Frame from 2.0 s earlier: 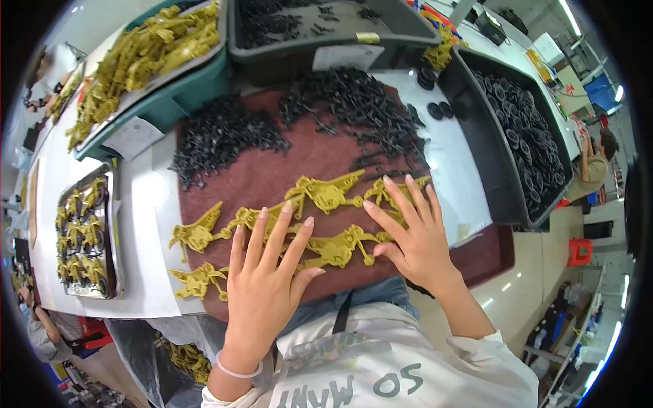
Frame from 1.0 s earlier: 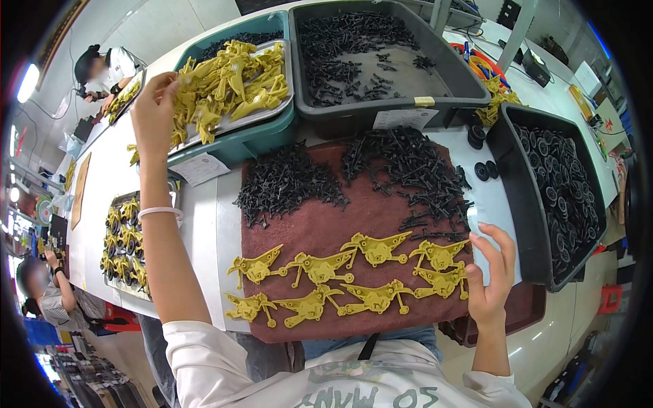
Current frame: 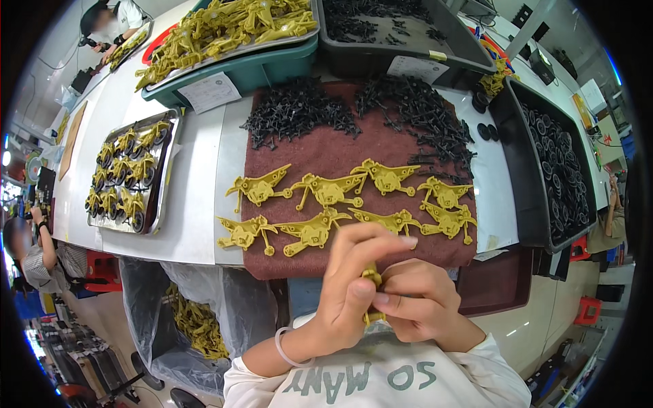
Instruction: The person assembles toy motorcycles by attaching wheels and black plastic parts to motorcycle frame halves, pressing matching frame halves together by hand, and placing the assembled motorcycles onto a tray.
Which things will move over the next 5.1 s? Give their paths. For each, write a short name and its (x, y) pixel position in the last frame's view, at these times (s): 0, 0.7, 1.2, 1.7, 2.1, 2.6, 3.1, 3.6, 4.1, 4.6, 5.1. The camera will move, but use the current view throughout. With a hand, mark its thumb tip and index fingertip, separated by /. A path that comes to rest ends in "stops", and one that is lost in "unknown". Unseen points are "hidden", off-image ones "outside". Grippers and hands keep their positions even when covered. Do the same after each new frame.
yellow motorcycle frame half: (372, 277) (432, 296) (505, 211) (491, 191) stops
yellow motorcycle frame half: (371, 306) (344, 313) (282, 300) (322, 282) (329, 284) (371, 271) (504, 220) (493, 220) stops
left hand: (394, 288)/(393, 242) (313, 308)/(369, 286) (258, 273)/(287, 288) (307, 268)/(321, 260) (307, 243)/(325, 252) (346, 245)/(363, 234) (400, 262)/(422, 235) (389, 258)/(411, 231) (365, 265)/(379, 235) (380, 261)/(399, 243) (393, 271)/(413, 254)
right hand: (373, 300)/(374, 292) (462, 308)/(466, 289) (521, 216)/(523, 209) (500, 208)/(502, 196) (502, 212)/(499, 196) (398, 284)/(393, 253) (517, 223)/(521, 204) (515, 252)/(517, 234) (526, 399)/(536, 390) (555, 342)/(556, 350) (487, 144)/(474, 128)

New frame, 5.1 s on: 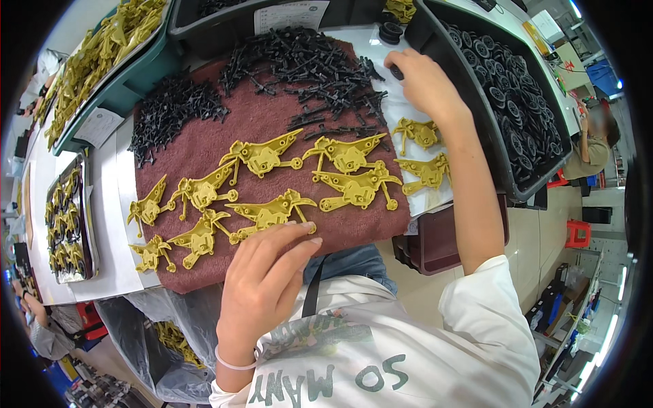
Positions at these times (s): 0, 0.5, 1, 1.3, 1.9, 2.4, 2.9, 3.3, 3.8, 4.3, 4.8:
black toy wheel: (396, 70) (401, 80) (411, 82) (407, 81) (259, 176) (136, 291) (132, 276) (123, 276) (133, 267) (136, 263) (136, 274)
black toy wheel: (409, 68) (408, 75) (415, 78) (412, 78) (360, 136) (263, 253) (167, 184) (181, 160) (183, 160) (167, 190) (168, 277)
left hand: (298, 263)/(312, 242) (295, 266)/(311, 247) (289, 274)/(304, 253) (283, 273)/(295, 255) (345, 276)/(340, 237) (144, 288)/(125, 276) (143, 274)/(132, 263) (136, 276)/(119, 264) (152, 270)/(136, 252) (154, 268)/(141, 251) (157, 273)/(139, 261)
right hand: (409, 78)/(389, 63) (395, 91)/(399, 72) (398, 89)/(400, 67) (402, 93)/(405, 76) (317, 255)/(306, 210) (242, 230)/(237, 215) (164, 184)/(159, 171) (179, 160)/(175, 147) (189, 171)/(174, 154) (182, 204)/(157, 181) (187, 294)/(161, 270)

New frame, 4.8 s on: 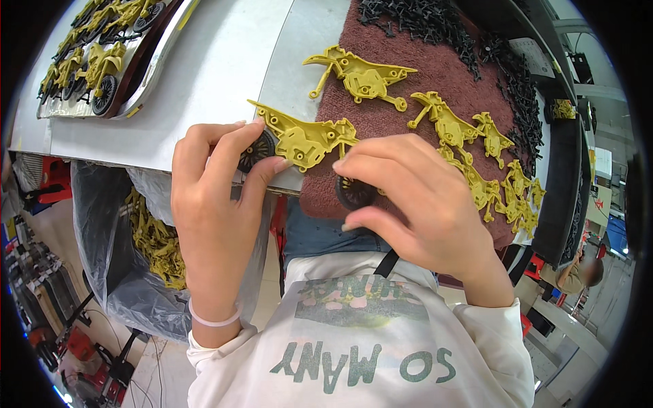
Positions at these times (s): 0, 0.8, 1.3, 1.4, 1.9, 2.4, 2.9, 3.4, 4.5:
yellow motorcycle frame half: (304, 141) (335, 138) stops
black toy wheel: hidden (549, 118) (535, 135) (538, 139) (549, 147) (493, 209) (372, 108) (381, 39) (392, 44)
black toy wheel: hidden hidden (534, 135) (537, 139) (554, 148) (484, 211) (357, 113) (374, 45) (370, 230)
black toy wheel: hidden hidden (539, 137) (542, 141) (560, 151) (516, 212) (480, 80) (466, 97) (449, 193)
left hand: (272, 163)/(257, 129) (303, 104)/(301, 56) (440, 166)/(462, 139) (466, 171)/(485, 153) (465, 209)/(479, 197) (483, 224)/(495, 184) (367, 121)/(357, 92) (383, 47)/(384, 18) (386, 245)/(402, 236)
right hand: (351, 224)/(346, 174) (550, 130)/(555, 115) (529, 139)/(535, 128) (531, 141)/(538, 130) (554, 145)/(557, 137) (509, 223)/(530, 207) (478, 84)/(479, 69) (456, 96)/(454, 85) (441, 212)/(453, 188)

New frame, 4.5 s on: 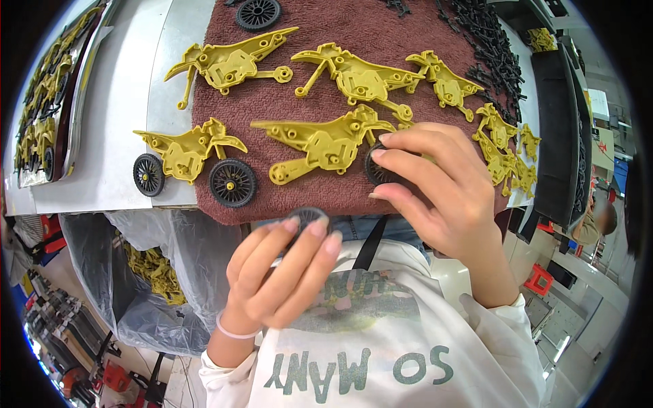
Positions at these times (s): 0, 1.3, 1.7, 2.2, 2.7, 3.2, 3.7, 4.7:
yellow motorcycle frame half: (329, 145) (329, 145) (315, 143) (305, 141) stops
yellow motorcycle frame half: hidden (430, 156) (447, 157) (449, 151) stops
black toy wheel: (258, 13) (258, 13) (258, 13) (258, 13) (254, 24) (224, 26) (232, 24) (386, 149)
black toy wheel: (304, 226) hidden hidden (250, 173) stops
black toy wheel: (386, 165) (391, 172) (391, 172) (358, 174) (365, 170) stops
black toy wheel: hidden hidden hidden hidden hidden hidden (513, 59) (464, 184)
left hand: (322, 241)/(330, 231) (371, 191)/(380, 138) (313, 178)/(345, 143) (217, 166)/(214, 116) (268, 32)/(262, 12) (236, 35)/(237, 10) (245, 34)/(250, 14) (387, 177)/(419, 122)
right hand: (387, 191)/(389, 157) (421, 176)/(430, 142) (432, 175)/(438, 143) (375, 213)/(373, 184) (476, 136)/(488, 112) (511, 43)/(510, 31) (510, 63)/(518, 62) (455, 202)/(469, 171)

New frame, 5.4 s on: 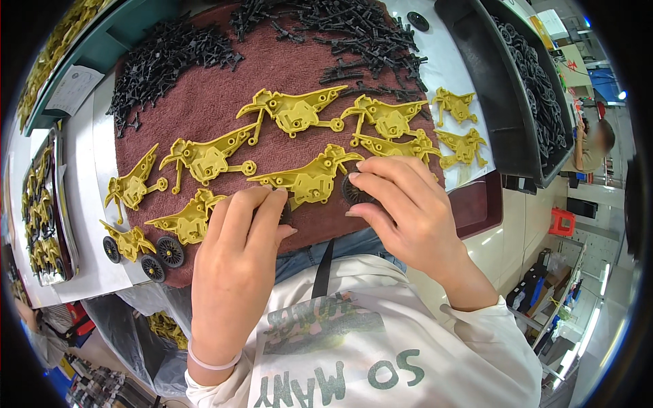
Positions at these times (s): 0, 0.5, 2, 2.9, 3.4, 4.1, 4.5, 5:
yellow motorcycle frame half: (403, 149) (403, 149) (421, 143) (425, 140) (425, 140) (422, 146) (400, 149) (406, 149)
black toy wheel: (418, 21) (418, 21) (418, 21) (418, 21) (416, 22) (465, 178) (435, 179) (435, 170)
left hand: (282, 235)/(279, 199) (284, 239)/(279, 205) (282, 237)/(276, 204) (284, 239)/(281, 205) (280, 237)/(275, 206) (411, 172)/(429, 145) (396, 174)/(412, 146) (396, 173)/(411, 130)
right hand: (361, 214)/(361, 182) (350, 212)/(362, 179) (421, 158)/(418, 139) (365, 202)/(361, 181) (416, 31)/(402, 11) (450, 197)/(466, 162) (421, 196)/(434, 166) (421, 197)/(431, 168)

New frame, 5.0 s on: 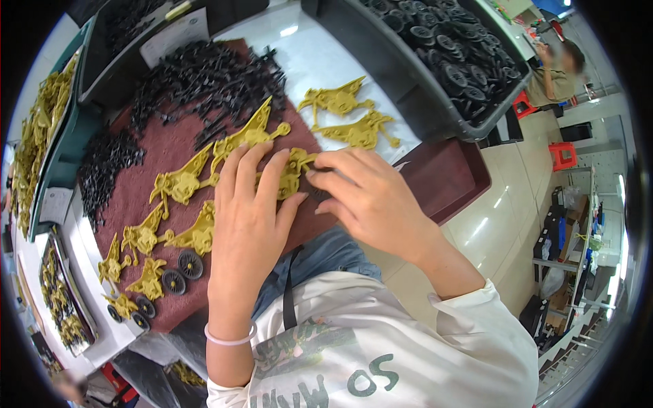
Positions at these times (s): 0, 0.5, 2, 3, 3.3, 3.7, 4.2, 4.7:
black toy wheel: hidden (451, 72) (253, 210) (253, 211) (254, 207) (254, 204) hidden hidden
black toy wheel: hidden hidden hidden hidden hidden hidden (448, 82) (477, 67)
left hand: (291, 197)/(283, 154) (268, 219)/(255, 185) (239, 249)/(232, 234) (241, 250)/(234, 231) (239, 252)/(231, 234) (242, 250)/(232, 232) (286, 166)/(281, 134) (401, 61)/(396, 58)
right hand: (325, 211)/(316, 182) (456, 79)/(447, 59) (245, 201)/(247, 189) (269, 227)/(247, 201) (272, 218)/(238, 197) (269, 219)/(248, 201) (445, 96)/(434, 65) (470, 72)/(479, 74)

